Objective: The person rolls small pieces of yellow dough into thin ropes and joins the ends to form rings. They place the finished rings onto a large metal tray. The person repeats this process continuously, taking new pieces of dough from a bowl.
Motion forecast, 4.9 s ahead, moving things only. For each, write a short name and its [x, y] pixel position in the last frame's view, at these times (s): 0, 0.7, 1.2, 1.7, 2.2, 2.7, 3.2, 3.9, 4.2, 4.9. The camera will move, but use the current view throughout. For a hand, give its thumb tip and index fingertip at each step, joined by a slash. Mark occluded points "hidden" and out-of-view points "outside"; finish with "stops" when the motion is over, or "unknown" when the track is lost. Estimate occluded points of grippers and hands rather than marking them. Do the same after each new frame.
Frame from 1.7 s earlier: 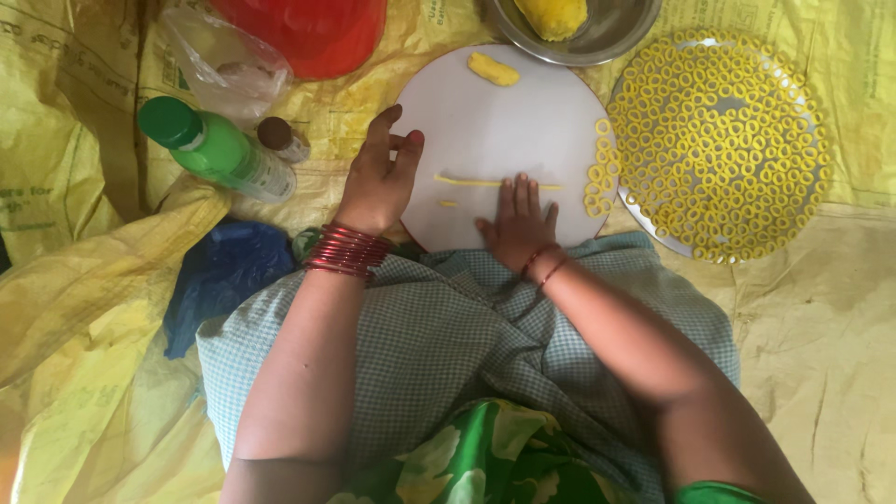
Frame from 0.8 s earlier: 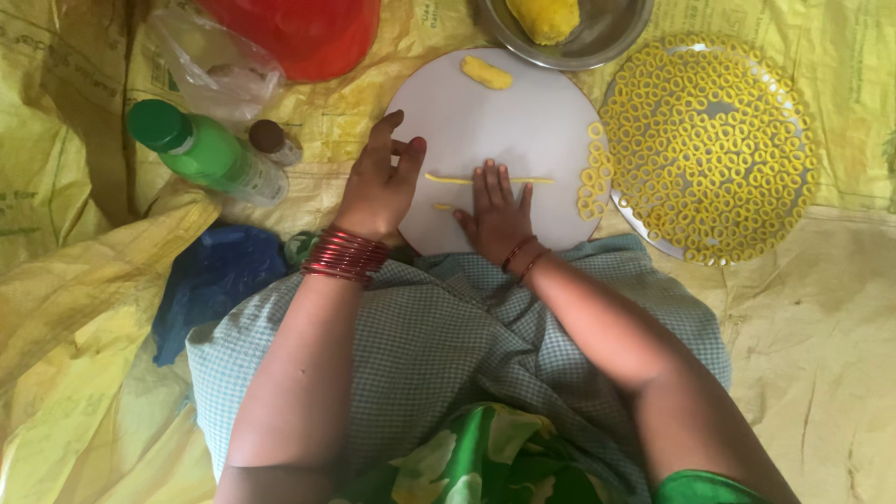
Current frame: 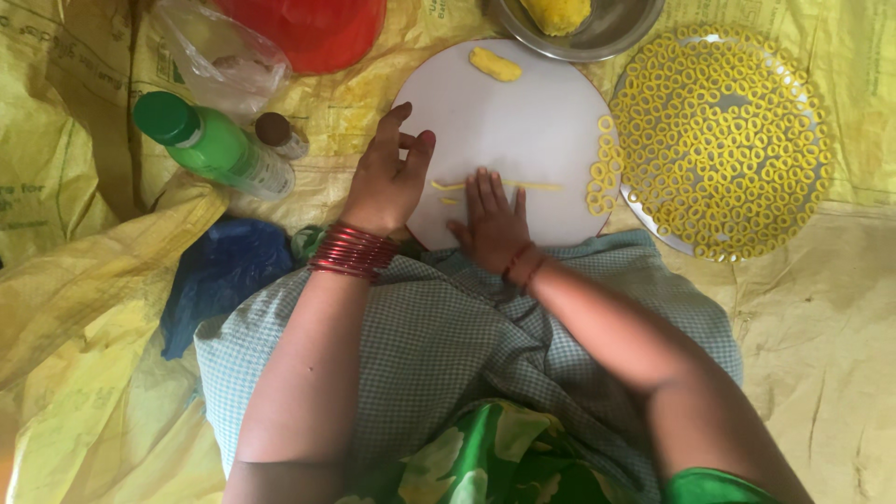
thin yellow dough rope: [497, 185] [497, 190] [498, 189] [488, 192] [489, 191] [523, 191] [511, 183] [492, 184] [497, 173] [479, 196]
left hand: [428, 137]/[405, 107] [428, 138]/[405, 109] [434, 143]/[408, 112] [451, 168]/[435, 144] [490, 197]/[493, 171] [481, 177]/[486, 164] [503, 203]/[506, 175] [485, 166]/[488, 151] [493, 185]/[483, 168] [477, 163]/[483, 151]
right hand: [452, 224]/[474, 177] [462, 257]/[486, 214] [528, 202]/[533, 173] [517, 186]/[521, 183] [509, 186]/[494, 188] [526, 177]/[515, 174] [535, 162]/[528, 153] [523, 166]/[520, 155] [526, 162]/[527, 153] [523, 166]/[520, 155]

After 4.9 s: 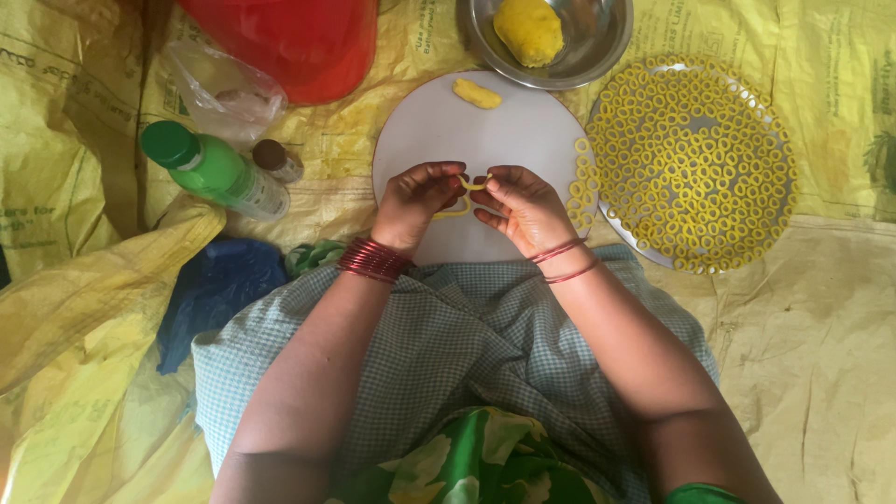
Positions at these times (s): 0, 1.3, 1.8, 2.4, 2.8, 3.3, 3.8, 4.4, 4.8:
left hand: [454, 183]/[459, 171] [460, 195]/[461, 163] [469, 205]/[473, 154] [464, 195]/[455, 155] [460, 194]/[469, 185] [463, 195]/[469, 194] [459, 190]/[465, 196] [466, 196]/[468, 188] [449, 183]/[460, 175]
right hand: [497, 185]/[494, 175] [491, 190]/[481, 182] [483, 195]/[477, 174] [490, 192]/[491, 159] [485, 194]/[491, 156] [482, 196]/[483, 165] [485, 193]/[488, 165] stops

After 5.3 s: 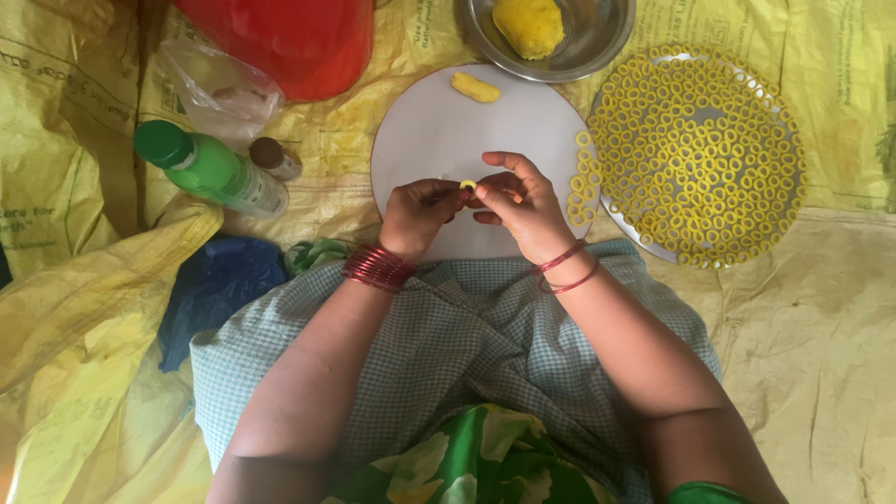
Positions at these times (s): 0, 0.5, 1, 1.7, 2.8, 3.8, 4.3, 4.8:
thin yellow dough rope: hidden hidden [469, 199] [462, 197] [439, 212] [449, 206] stops
yellow dough ring: [468, 188] [468, 186] [604, 110] [581, 155] stops
left hand: [462, 194]/[465, 192] [449, 180]/[462, 184] [434, 173]/[446, 174] [417, 166]/[426, 157] [404, 156]/[409, 142] stops
right hand: [482, 189]/[484, 162] [482, 190]/[487, 160] [607, 120]/[631, 93] [582, 159]/[582, 139] [469, 196]/[456, 183] [530, 187]/[511, 174] [454, 248]/[476, 202] [456, 256]/[479, 211]

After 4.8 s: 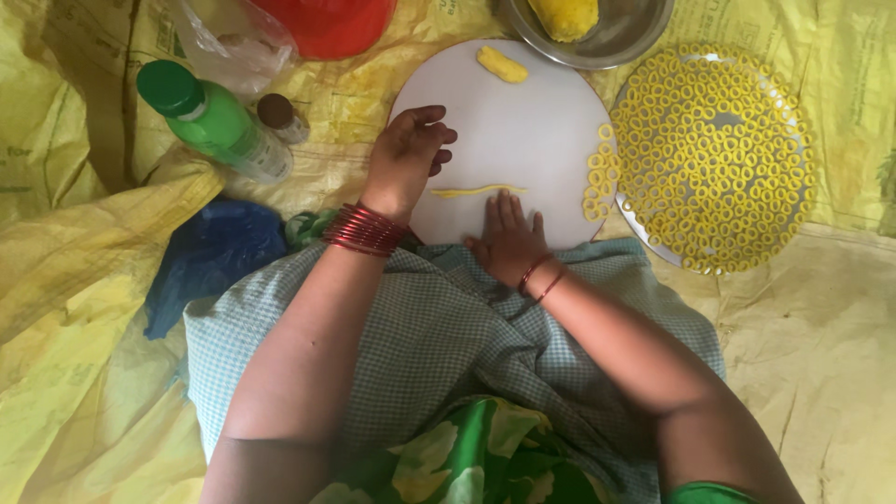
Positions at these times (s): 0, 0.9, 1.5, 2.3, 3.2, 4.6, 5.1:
right hand: [469, 242]/[496, 198] [467, 235]/[496, 194] [498, 214]/[536, 182] [495, 206]/[521, 170] [494, 218]/[517, 179] [539, 209]/[546, 178] [549, 180]/[554, 161]

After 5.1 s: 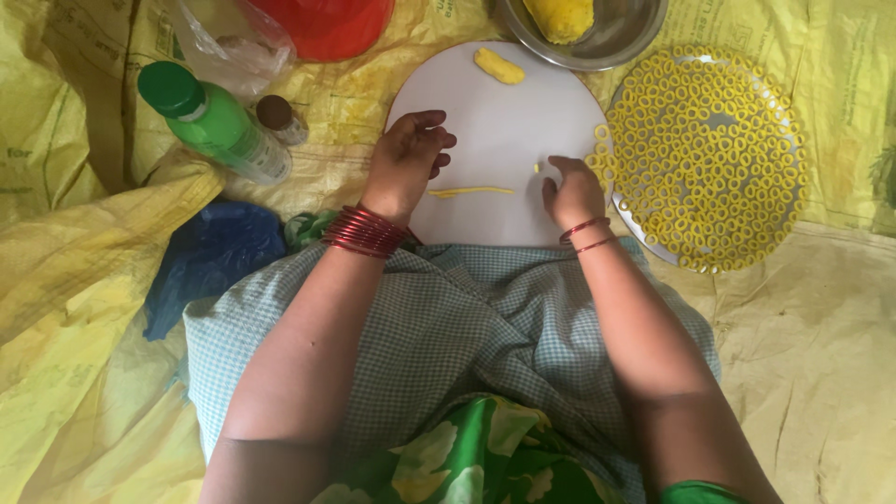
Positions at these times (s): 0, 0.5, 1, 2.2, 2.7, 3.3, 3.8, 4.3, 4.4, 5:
thin yellow dough rope: [470, 190] [474, 189] [473, 189] [472, 192] [484, 197] [520, 196] [521, 187] [473, 224] [474, 226] hidden
left hand: [438, 134]/[443, 117] [443, 136]/[446, 119] [441, 135]/[444, 118] [458, 153]/[453, 134] [472, 197]/[478, 173] [479, 191]/[488, 170] [502, 187]/[505, 160] [489, 164]/[491, 150] [490, 164]/[495, 150] [503, 180]/[515, 158]
right hand: [546, 179]/[551, 160] [465, 226]/[498, 184] [472, 228]/[501, 186] [487, 198]/[486, 190] [492, 182]/[482, 182] [513, 177]/[507, 162] [541, 153]/[534, 144] [529, 162]/[523, 144] [527, 163]/[523, 151] [519, 177]/[515, 143]

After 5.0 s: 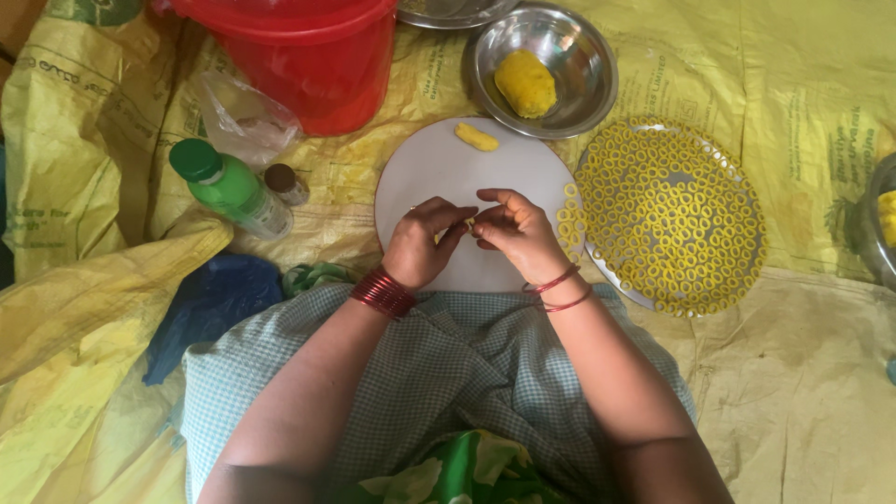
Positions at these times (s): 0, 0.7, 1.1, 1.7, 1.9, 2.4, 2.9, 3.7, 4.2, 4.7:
thin yellow dough rope: hidden hidden hidden [437, 260] [434, 260] [434, 257] [435, 253] [429, 244] stops
yellow dough ring: [470, 223] [472, 221] [472, 225] [469, 227] [463, 227] [469, 231] [558, 208] [550, 213] stops
left hand: [464, 227]/[473, 208] [462, 228]/[465, 219] [465, 233]/[469, 226] [457, 224]/[467, 221] [450, 217]/[459, 215] [456, 233]/[455, 224] [445, 222]/[447, 212] [430, 211]/[433, 199] stops
right hand: [480, 226]/[477, 198] [482, 219]/[488, 186] [478, 223]/[484, 189] [482, 220]/[483, 193] [478, 224]/[478, 198] [466, 238]/[463, 215] [548, 226]/[552, 202] [551, 222]/[553, 209] [424, 263]/[442, 253] [426, 258]/[441, 252]

